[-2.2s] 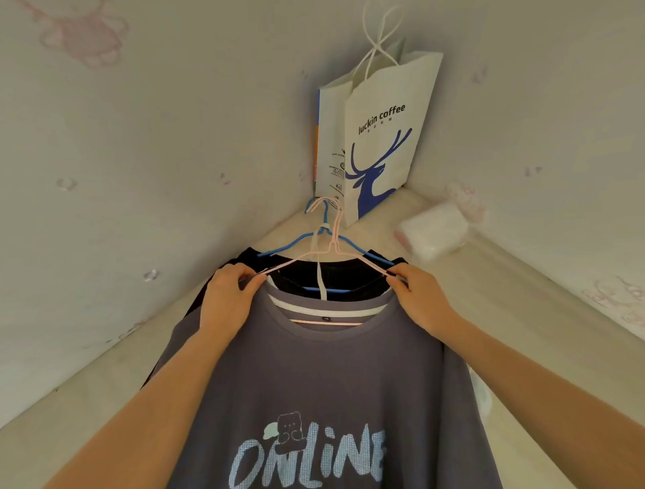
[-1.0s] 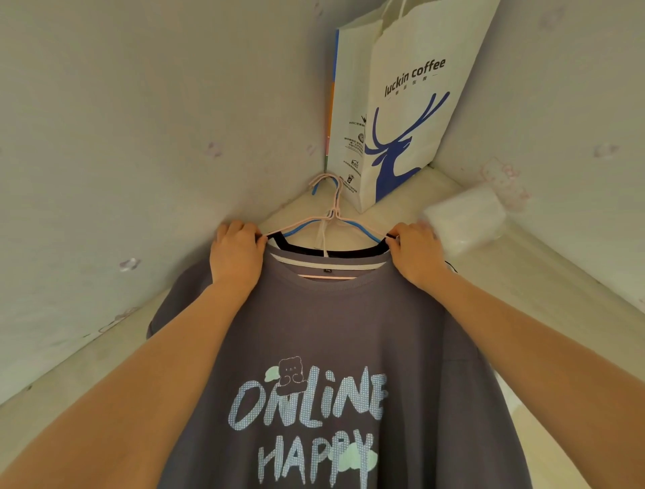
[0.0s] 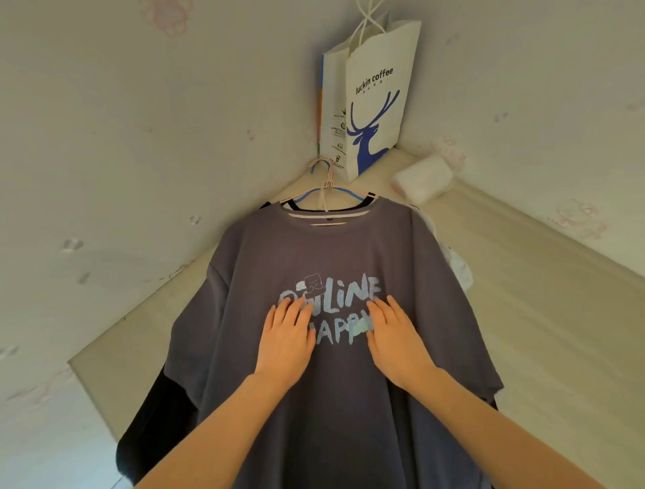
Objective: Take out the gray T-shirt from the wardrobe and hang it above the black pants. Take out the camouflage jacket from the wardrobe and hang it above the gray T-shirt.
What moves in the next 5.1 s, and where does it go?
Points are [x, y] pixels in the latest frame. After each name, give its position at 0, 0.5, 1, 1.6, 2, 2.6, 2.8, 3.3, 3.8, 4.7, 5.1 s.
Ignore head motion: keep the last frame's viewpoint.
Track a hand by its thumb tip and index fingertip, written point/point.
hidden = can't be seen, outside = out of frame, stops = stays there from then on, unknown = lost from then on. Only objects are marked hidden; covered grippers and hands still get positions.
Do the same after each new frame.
left hand: [312, 332]/[307, 308] outside/[305, 465] outside outside unknown
right hand: [368, 330]/[371, 299] outside/[390, 458] outside unknown

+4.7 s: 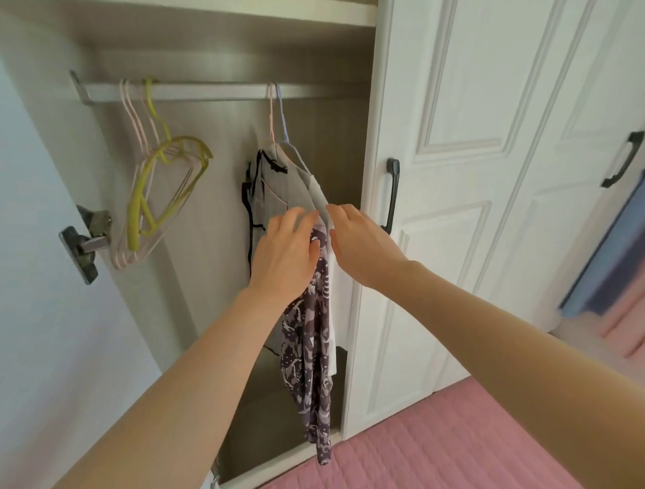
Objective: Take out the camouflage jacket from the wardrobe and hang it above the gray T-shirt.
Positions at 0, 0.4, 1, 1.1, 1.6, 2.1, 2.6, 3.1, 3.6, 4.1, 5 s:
camouflage jacket on pink hanger: [300, 318] [300, 318] [277, 285] [274, 283] [271, 279] [273, 285] [280, 389] outside outside hidden hidden
white shirt on lavender hanger: [338, 297] [338, 297] [322, 279] [320, 276] [325, 266] [321, 279] [336, 397] outside hidden hidden hidden
left hand: [314, 241]/[313, 215] [317, 213]/[313, 191] [278, 196]/[269, 177] [275, 187]/[266, 173] [268, 158]/[270, 158] [264, 163]/[270, 162] [254, 257]/[270, 256] [282, 433]/[264, 385] unknown
right hand: [333, 235]/[326, 214] [325, 212]/[316, 179] [307, 189]/[309, 168] [305, 183]/[306, 169] [309, 165]/[297, 157] [306, 171]/[291, 161] [317, 262]/[299, 251] [341, 459]/[310, 432] unknown

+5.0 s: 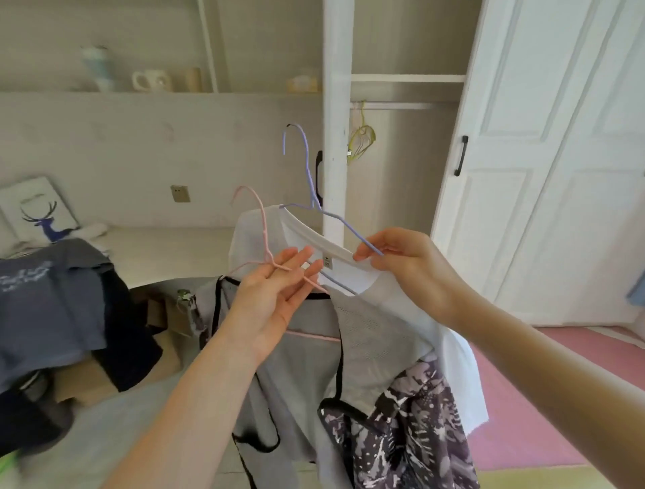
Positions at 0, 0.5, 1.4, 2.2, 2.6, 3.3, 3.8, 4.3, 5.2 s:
camouflage jacket on pink hanger: [338, 393] [170, 394] [34, 425] [55, 339] [43, 318] outside outside [4, 252] [50, 300]
white shirt on lavender hanger: [428, 343] [307, 390] [159, 407] outside outside outside outside outside [1, 261]
left hand: [304, 268]/[304, 250] [119, 262]/[141, 252] outside outside outside outside outside outside outside
right hand: [376, 263]/[357, 258] [183, 278]/[170, 294] [24, 327]/[36, 321] [42, 251]/[53, 258] [24, 231]/[31, 236] outside outside [8, 177]/[16, 181] [44, 234]/[48, 237]

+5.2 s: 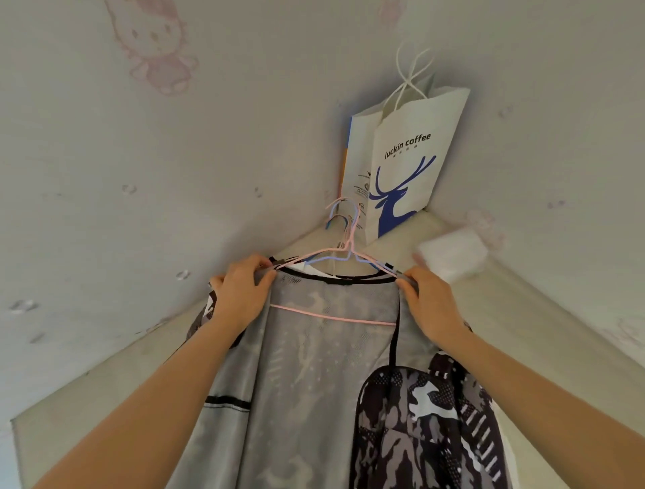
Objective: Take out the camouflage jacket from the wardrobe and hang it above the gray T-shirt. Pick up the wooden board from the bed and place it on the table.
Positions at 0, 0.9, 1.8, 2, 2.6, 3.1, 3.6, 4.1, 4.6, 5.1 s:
camouflage jacket on pink hanger: [338, 398] [333, 391] [303, 428] [303, 428] [303, 428] [303, 428] [303, 428] [303, 428] [303, 428] hidden
white shirt on lavender hanger: [307, 269] [309, 259] [486, 383] [486, 383] [486, 383] [486, 383] [486, 383] [486, 383] [486, 383] hidden
left hand: [270, 267]/[272, 267] [280, 259]/[274, 261] [303, 333]/[297, 307] [307, 377]/[302, 346] outside outside outside unknown
right hand: [400, 279]/[404, 288] [384, 261]/[389, 265] [376, 332]/[386, 302] [375, 388]/[387, 347] outside outside unknown

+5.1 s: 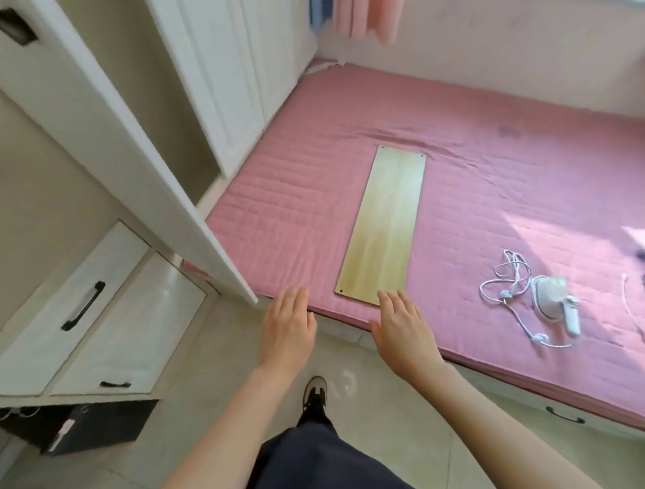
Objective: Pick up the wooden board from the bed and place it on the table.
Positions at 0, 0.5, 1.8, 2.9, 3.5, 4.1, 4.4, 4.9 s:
wooden board: [384, 220] [384, 220] [381, 234] [369, 278] [368, 282] [351, 309] [349, 307] [356, 305]
left hand: [308, 313]/[302, 287] [361, 253]/[356, 236] [354, 255]/[344, 247] [343, 288]/[335, 286] [356, 254]/[345, 247] [333, 277]/[325, 277] [335, 274]/[328, 275] [350, 272]/[345, 268]
right hand: [375, 320]/[384, 293] [423, 259]/[431, 244] [407, 255]/[411, 256] [397, 286]/[402, 292] [401, 254]/[405, 258] [383, 287]/[389, 290] [387, 284]/[388, 286] [372, 256]/[357, 246]

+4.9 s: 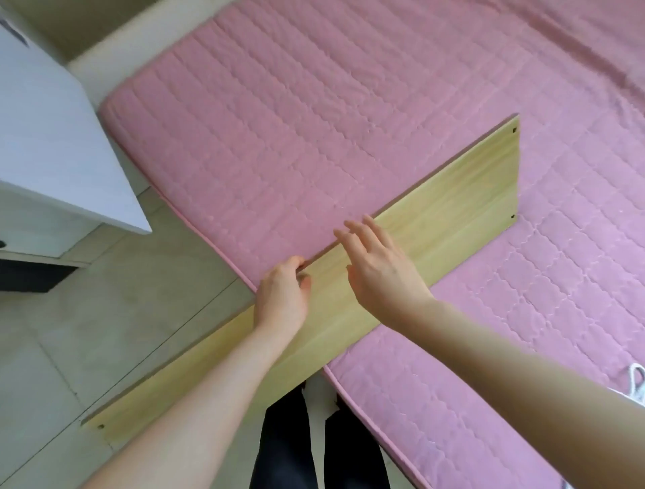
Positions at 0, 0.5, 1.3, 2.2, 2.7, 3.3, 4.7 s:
wooden board: [328, 297] [349, 332] outside hidden hidden hidden hidden
left hand: [306, 273]/[305, 259] [324, 339]/[330, 314] outside unknown
right hand: [363, 267]/[344, 233] [396, 297]/[369, 292] outside unknown

